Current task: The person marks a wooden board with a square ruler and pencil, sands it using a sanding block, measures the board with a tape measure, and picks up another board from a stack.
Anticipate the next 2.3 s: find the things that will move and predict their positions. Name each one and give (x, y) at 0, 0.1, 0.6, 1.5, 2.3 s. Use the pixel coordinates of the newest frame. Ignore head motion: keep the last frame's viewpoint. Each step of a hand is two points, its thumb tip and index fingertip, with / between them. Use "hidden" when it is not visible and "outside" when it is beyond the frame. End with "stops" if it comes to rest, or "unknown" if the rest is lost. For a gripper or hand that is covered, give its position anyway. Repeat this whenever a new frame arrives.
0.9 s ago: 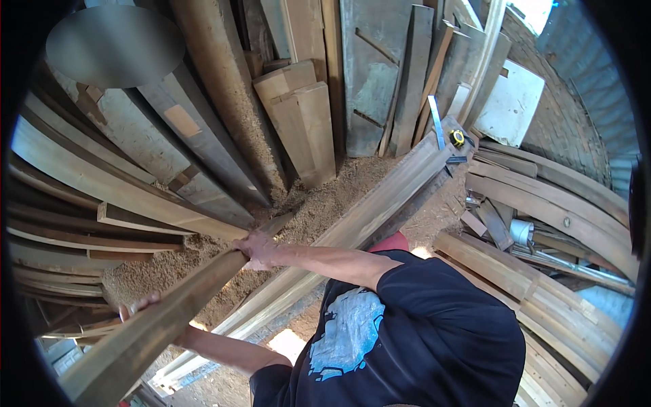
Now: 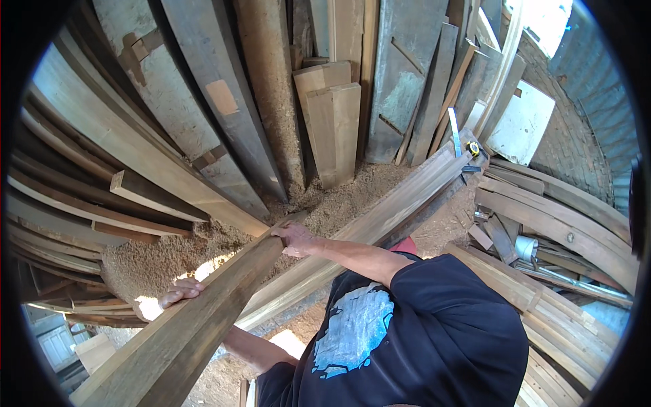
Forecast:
long wooden board: (203, 312) (208, 318) (214, 362) (235, 381) (266, 351)
left hand: (176, 324)/(177, 294) (177, 329)/(180, 303) (171, 386)/(175, 367) (208, 402)/(199, 391) (259, 361)/(255, 346)
right hand: (284, 253)/(272, 232) (284, 255)/(272, 235) (299, 269)/(280, 252) (374, 256)/(342, 242) (361, 270)/(353, 249)

